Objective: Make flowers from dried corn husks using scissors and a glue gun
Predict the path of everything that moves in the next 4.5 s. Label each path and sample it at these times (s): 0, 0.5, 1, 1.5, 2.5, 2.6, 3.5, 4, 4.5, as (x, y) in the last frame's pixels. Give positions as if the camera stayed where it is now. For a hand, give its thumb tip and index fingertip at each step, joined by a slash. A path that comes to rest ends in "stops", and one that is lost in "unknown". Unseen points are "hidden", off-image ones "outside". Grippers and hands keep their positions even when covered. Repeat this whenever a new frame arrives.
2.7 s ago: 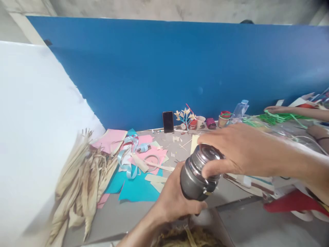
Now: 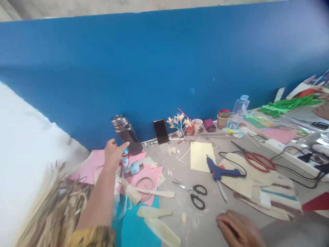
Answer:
narrow pale corn husk strip: (157, 193) (157, 193) (157, 193) (157, 193) (157, 193) (157, 193) (157, 193) (157, 193) (161, 185)
right hand: (222, 221)/(219, 226) (212, 208)/(207, 213) (169, 179)/(171, 179) (166, 178)/(170, 178) (170, 174)/(170, 172) (174, 166)/(177, 164) (186, 152)/(187, 159) (171, 184)/(171, 182) (172, 180)/(173, 183)

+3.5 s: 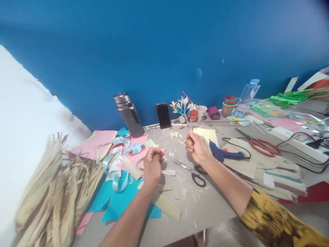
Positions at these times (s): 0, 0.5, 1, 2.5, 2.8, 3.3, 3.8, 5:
narrow pale corn husk strip: (167, 172) (167, 172) (161, 160) (163, 154) (165, 160) (161, 155) (162, 158) (159, 145)
left hand: (159, 154)/(160, 154) (146, 147)/(149, 145) (146, 146)/(151, 150) (168, 155)/(170, 158) (169, 157)/(171, 163) (164, 154)/(163, 159) (164, 155)/(164, 161) (156, 148)/(160, 154)
right hand: (189, 130)/(189, 138) (171, 163)/(172, 162) (172, 159)/(173, 162) (172, 158)/(175, 163) (174, 160)/(175, 164) (168, 156)/(168, 162) (170, 158)/(169, 163) (169, 156)/(173, 164)

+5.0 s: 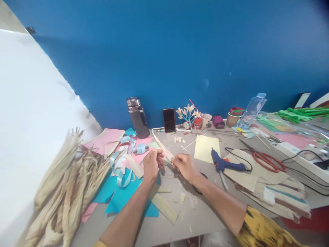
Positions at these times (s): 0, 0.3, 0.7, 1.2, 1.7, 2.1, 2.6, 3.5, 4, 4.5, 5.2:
narrow pale corn husk strip: (163, 148) (161, 149) (163, 146) (156, 164) (165, 156) (162, 149) (157, 152) (158, 160) (170, 170) (166, 161) (170, 163)
left hand: (159, 150)/(163, 156) (168, 161)/(166, 165) (164, 153)/(163, 155) (167, 154)/(167, 154) (177, 164)/(178, 160) (172, 155)/(170, 156) (167, 159)/(167, 159) (167, 156)/(170, 158) (175, 162)/(174, 168) (170, 159)/(171, 167) (173, 160)/(173, 168)
right hand: (171, 159)/(174, 167) (173, 164)/(175, 169) (172, 160)/(176, 166) (174, 152)/(173, 160) (176, 150)/(179, 154) (173, 154)/(175, 155) (168, 161)/(173, 163) (173, 160)/(171, 164) (176, 162)/(174, 166) (174, 160)/(172, 165) (175, 163)/(173, 166)

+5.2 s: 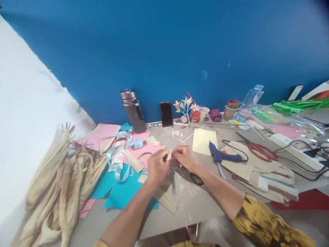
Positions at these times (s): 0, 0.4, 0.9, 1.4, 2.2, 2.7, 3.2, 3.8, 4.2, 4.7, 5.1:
narrow pale corn husk strip: (169, 156) (163, 157) (157, 153) (156, 149) (157, 153) (166, 153) (168, 153) (158, 144) (172, 137) (173, 142) (172, 145)
left hand: (171, 154)/(172, 161) (170, 152)/(171, 160) (166, 150)/(169, 155) (166, 149)/(166, 159) (166, 155)/(165, 160) (158, 147)/(153, 135) (161, 150)/(164, 149) (166, 150)/(166, 153) (170, 150)/(168, 154) stops
right hand: (174, 156)/(172, 160) (174, 157)/(170, 161) (173, 155)/(169, 157) (171, 153)/(170, 156) (172, 158)/(175, 161) (173, 154)/(175, 159) (174, 153)/(174, 156) (177, 153)/(170, 152) (176, 154)/(170, 155) (172, 152)/(176, 155) (173, 154)/(176, 157)

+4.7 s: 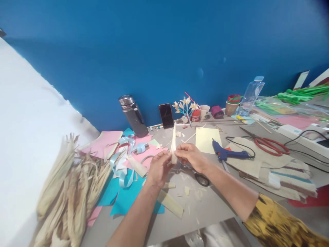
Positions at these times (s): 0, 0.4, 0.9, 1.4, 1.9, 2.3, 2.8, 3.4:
narrow pale corn husk strip: (174, 143) (173, 146) (183, 141) (172, 136) (162, 147) (161, 149) (161, 146) (157, 147)
left hand: (172, 154)/(171, 158) (172, 153)/(171, 158) (140, 147)/(136, 148) (156, 144)/(155, 147) (170, 150)/(168, 155) (167, 149)/(164, 154) (167, 151)/(163, 155) (165, 151)/(162, 157)
right hand: (173, 153)/(178, 156) (174, 156)/(178, 159) (184, 138)/(187, 142) (175, 148)/(177, 149) (169, 162)/(177, 164) (170, 159)/(174, 162) (177, 153)/(177, 155) (184, 132)/(180, 133)

